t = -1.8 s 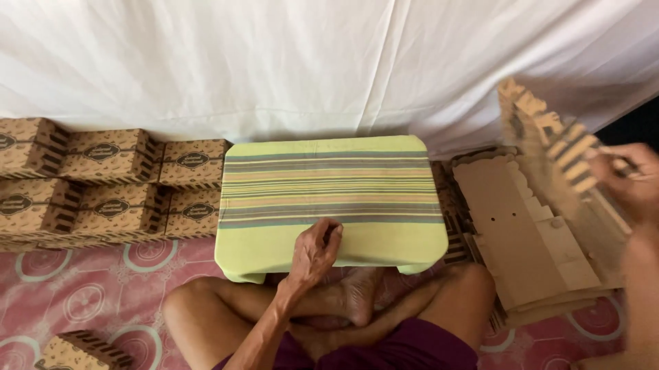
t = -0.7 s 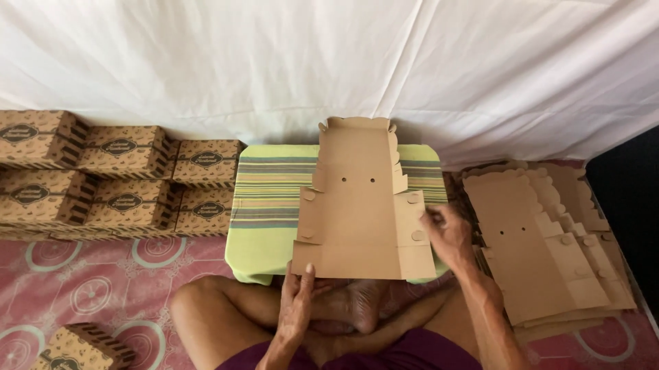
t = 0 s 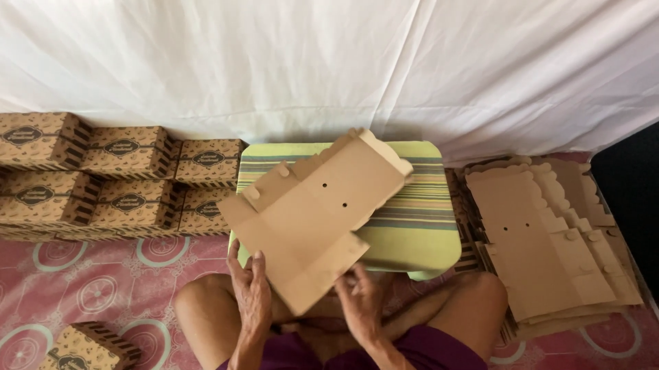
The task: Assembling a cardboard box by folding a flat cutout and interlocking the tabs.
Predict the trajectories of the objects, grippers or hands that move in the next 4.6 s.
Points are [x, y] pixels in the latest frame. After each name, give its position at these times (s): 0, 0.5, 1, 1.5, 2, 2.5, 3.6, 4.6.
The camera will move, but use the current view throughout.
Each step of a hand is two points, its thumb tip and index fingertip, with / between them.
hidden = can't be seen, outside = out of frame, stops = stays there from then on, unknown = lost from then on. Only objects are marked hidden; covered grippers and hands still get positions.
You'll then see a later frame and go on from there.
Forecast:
flat printed cardboard box cutout: [314, 214] [311, 216] [321, 198] [328, 187] [328, 224] [340, 260] [342, 225] [338, 214]
left hand: [259, 256]/[236, 241] [247, 217]/[233, 212] [250, 174]/[245, 174] [246, 158]/[244, 156] [228, 220]/[247, 219] [247, 292]/[264, 271] [228, 253]/[255, 223] [292, 231]/[306, 216]
right hand: [335, 277]/[337, 264] [412, 174]/[417, 170] [404, 180]/[410, 153] [421, 201]/[419, 180] [433, 205]/[430, 190] [444, 227]/[422, 212] [371, 245]/[359, 227] [403, 232]/[376, 219]

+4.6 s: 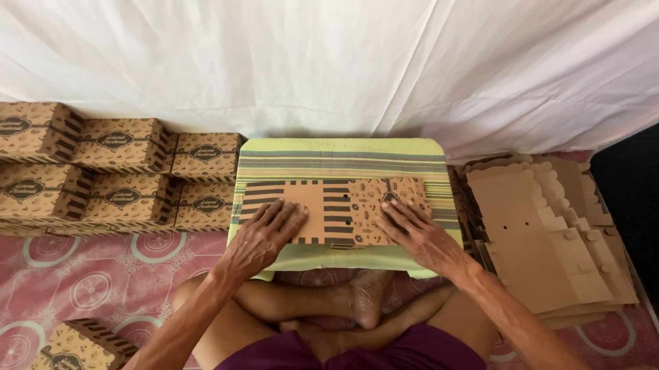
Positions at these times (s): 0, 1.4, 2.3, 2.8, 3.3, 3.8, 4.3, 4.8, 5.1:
left hand: [290, 229]/[305, 214] [344, 255]/[352, 225] [366, 216]/[367, 187] [277, 207]/[265, 181] [355, 212]/[348, 185] [300, 205]/[291, 177] [309, 208]/[292, 186] [322, 234]/[304, 205] [268, 232]/[248, 207]
right hand: [402, 231]/[376, 218] [396, 265]/[383, 226] [374, 210]/[374, 182] [383, 212]/[400, 181] [364, 213]/[363, 185] [377, 207]/[387, 180] [384, 207]/[392, 180] [373, 212]/[374, 186] [380, 214]/[382, 186]

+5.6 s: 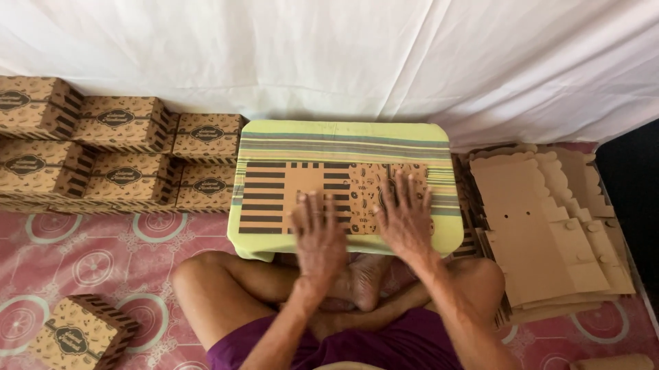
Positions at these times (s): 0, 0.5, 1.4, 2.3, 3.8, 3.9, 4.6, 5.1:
left hand: [341, 223]/[328, 193] [314, 223]/[299, 195] [349, 203]/[354, 177] [283, 182]/[269, 157] [382, 198]/[383, 174] [366, 192]/[369, 167] [272, 169]/[261, 147] [417, 206]/[402, 178]
right hand: [378, 205]/[382, 176] [385, 222]/[391, 195] [369, 197]/[364, 172] [405, 181]/[415, 159] [392, 199]/[391, 176] [390, 201]/[394, 176] [416, 199]/[420, 176] [423, 205]/[424, 179]

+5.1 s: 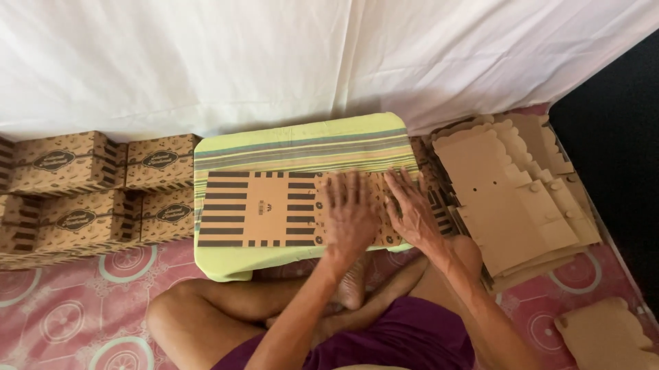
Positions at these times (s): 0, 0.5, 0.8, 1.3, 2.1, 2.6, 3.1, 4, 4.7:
left hand: [380, 200]/[362, 174] [341, 204]/[332, 177] [276, 201]/[257, 177] [312, 204]/[305, 179] [352, 231]/[355, 207] [358, 243]/[371, 218] [292, 250]/[298, 224] [232, 267]/[218, 241] [233, 266]/[216, 239]
right hand: [387, 197]/[383, 172] [387, 195]/[381, 173] [388, 197]/[383, 174] [371, 243]/[371, 209] [381, 228]/[373, 214] [379, 239]/[375, 218] [383, 237]/[377, 218] [251, 260]/[235, 239] [363, 238]/[353, 216]

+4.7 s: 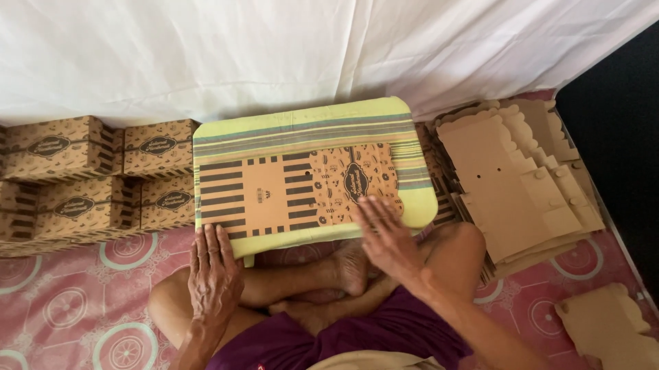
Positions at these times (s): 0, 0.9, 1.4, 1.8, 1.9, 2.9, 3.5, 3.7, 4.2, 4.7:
left hand: [236, 255]/[219, 228] [304, 249]/[312, 222] [245, 254]/[230, 229] [270, 229]/[248, 207] [295, 213]/[281, 191] [221, 183]/[211, 161] [215, 181]/[200, 160] [223, 177]/[202, 159] [319, 173]/[315, 151] [330, 205]/[332, 180]
right hand: [368, 228]/[358, 207] [344, 238]/[334, 218] [379, 239]/[383, 208] [356, 215]/[360, 197] [335, 204]/[337, 187] [358, 164]/[355, 147] [383, 155]/[382, 141] [373, 157]/[375, 142] [331, 179]/[324, 154] [340, 174]/[327, 153]

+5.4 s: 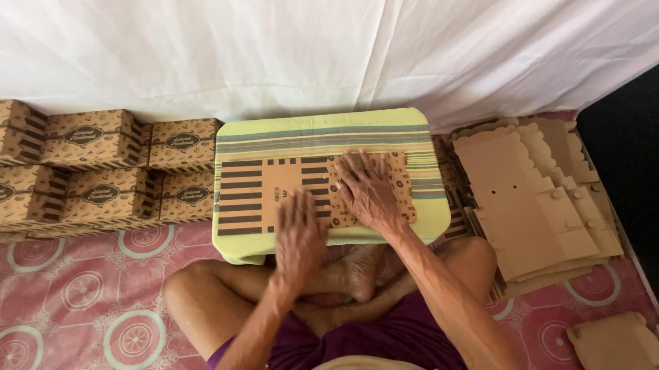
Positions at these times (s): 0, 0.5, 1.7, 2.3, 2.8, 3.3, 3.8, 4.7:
left hand: [329, 215]/[312, 192] [313, 173]/[295, 150] [316, 188]/[314, 163] [271, 183]/[267, 160] [309, 183]/[310, 160] [319, 173]/[317, 149] [345, 206]/[344, 179] [349, 186]/[344, 159]
right hand: [339, 184]/[335, 162] [339, 208]/[335, 184] [326, 210]/[324, 184] [355, 190]/[357, 163] [353, 187]/[354, 162] [350, 181]/[355, 153] [361, 168]/[372, 141] [366, 203]/[385, 174]

